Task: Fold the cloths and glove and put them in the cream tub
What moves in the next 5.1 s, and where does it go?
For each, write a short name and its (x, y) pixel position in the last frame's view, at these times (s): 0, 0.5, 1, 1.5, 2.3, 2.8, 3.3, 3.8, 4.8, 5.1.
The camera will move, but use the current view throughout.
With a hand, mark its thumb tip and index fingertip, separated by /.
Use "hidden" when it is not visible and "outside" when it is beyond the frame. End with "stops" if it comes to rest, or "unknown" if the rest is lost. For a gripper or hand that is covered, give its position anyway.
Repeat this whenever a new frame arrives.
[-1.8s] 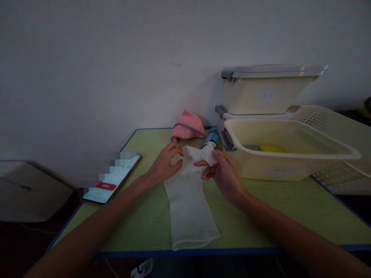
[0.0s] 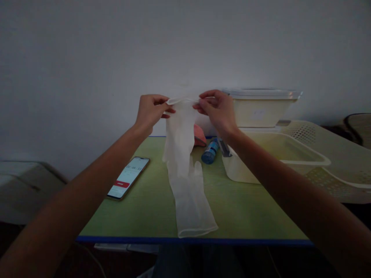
white rubber glove: (180, 134) (185, 172) (185, 162) (188, 185) (190, 190) (189, 193) (189, 193) (188, 192) (189, 192) (188, 189)
white rubber glove: (191, 197) (191, 197) (191, 197) (191, 197) (191, 197) (198, 219) stops
left hand: (175, 102)/(174, 104) (179, 192)/(182, 196) (182, 172)/(188, 176) (184, 216)/(187, 219) (181, 226)/(189, 232) (185, 237)/(180, 242) (187, 241)/(187, 237) (188, 242)/(186, 236) (188, 242)/(184, 234) (189, 224)/(184, 229)
right hand: (199, 101)/(200, 99) (204, 195)/(200, 198) (201, 169)/(199, 170) (208, 215)/(205, 219) (215, 216)/(220, 228) (213, 232)/(223, 236) (209, 227)/(217, 232) (211, 231)/(215, 231) (207, 220)/(208, 224) (206, 216)/(208, 221)

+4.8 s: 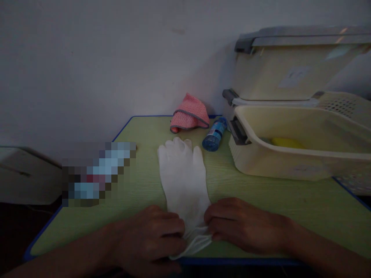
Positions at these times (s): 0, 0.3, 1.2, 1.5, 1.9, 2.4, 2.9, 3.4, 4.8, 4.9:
white rubber glove: (185, 190) (185, 187) (182, 125) (187, 90) (190, 96) (199, 95) (204, 79) (195, 81) (167, 177) (170, 178)
white rubber glove: (198, 245) (198, 240) (182, 130) (190, 97) (192, 102) (201, 102) (207, 89) (197, 91) (169, 182) (172, 184)
left hand: (182, 265)/(177, 251) (184, 240)/(178, 242) (174, 79)/(170, 96) outside/(163, 8) outside (178, 7)/(178, 3) outside outside (163, 218)/(171, 216) (169, 223)/(176, 222)
right hand: (210, 233)/(211, 234) (209, 227)/(210, 229) (209, 84)/(217, 94) (207, 22)/outside outside (230, 12)/outside unknown

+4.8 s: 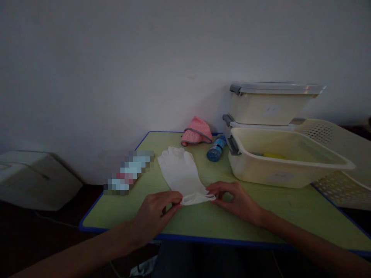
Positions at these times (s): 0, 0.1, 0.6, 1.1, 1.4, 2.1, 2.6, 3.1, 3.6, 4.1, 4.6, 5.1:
white rubber glove: (183, 175) (184, 177) (191, 189) (193, 196) (194, 197) (195, 199) (195, 197) (190, 184) stops
white rubber glove: (184, 178) (186, 180) (192, 192) hidden hidden hidden hidden hidden hidden hidden hidden hidden
left hand: (180, 203)/(185, 203) (184, 207)/(189, 209) (197, 226)/(199, 216) (188, 155)/(189, 156) (188, 161)/(190, 159) (192, 157)/(192, 157) (198, 167)/(198, 170) (212, 220)/(208, 218) (220, 211)/(212, 218) (220, 214)/(214, 220) (221, 217)/(215, 220) (221, 241)/(218, 223)
right hand: (210, 199)/(206, 195) (214, 203)/(209, 201) (229, 219)/(221, 219) (198, 165)/(197, 162) (197, 167)/(198, 162) (203, 162)/(201, 162) (198, 167)/(200, 163) (198, 167)/(199, 164) (200, 167)/(199, 164) (199, 166)/(198, 162) (199, 162)/(200, 161) (199, 163)/(195, 167)

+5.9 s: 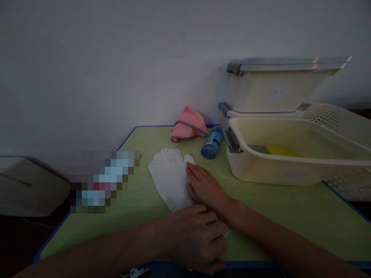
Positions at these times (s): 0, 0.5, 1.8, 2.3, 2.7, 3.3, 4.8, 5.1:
white rubber glove: (179, 192) (190, 219) (184, 203) stops
left hand: (224, 269)/(214, 244) (210, 193)/(204, 188) (176, 146)/(176, 145) (175, 147)/(176, 146) (176, 148)/(179, 146) (173, 148)/(177, 148) (164, 149)/(166, 150) (167, 147)/(167, 148)

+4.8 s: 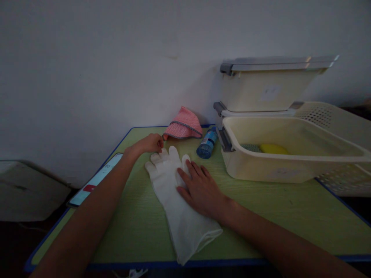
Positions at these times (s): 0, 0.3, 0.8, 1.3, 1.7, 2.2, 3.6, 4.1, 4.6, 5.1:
left hand: (160, 150)/(161, 150) (162, 148)/(163, 149) (161, 148)/(164, 147) (162, 148)/(165, 151) (153, 154)/(153, 154) (152, 153)/(151, 154) (162, 148)/(161, 149) stops

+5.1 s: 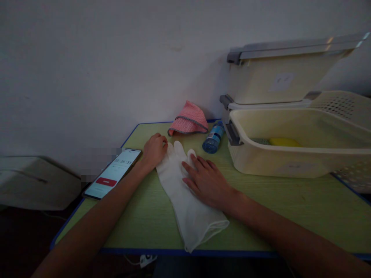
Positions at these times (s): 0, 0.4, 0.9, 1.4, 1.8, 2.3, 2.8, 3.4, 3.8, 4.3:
left hand: (166, 142)/(167, 143) (171, 146)/(169, 145) (156, 154)/(152, 156) (154, 156)/(153, 154) (156, 150)/(160, 146) (159, 147)/(162, 141) (158, 154)/(160, 141) (157, 154)/(159, 144) (156, 155)/(158, 148) (154, 156)/(158, 151)

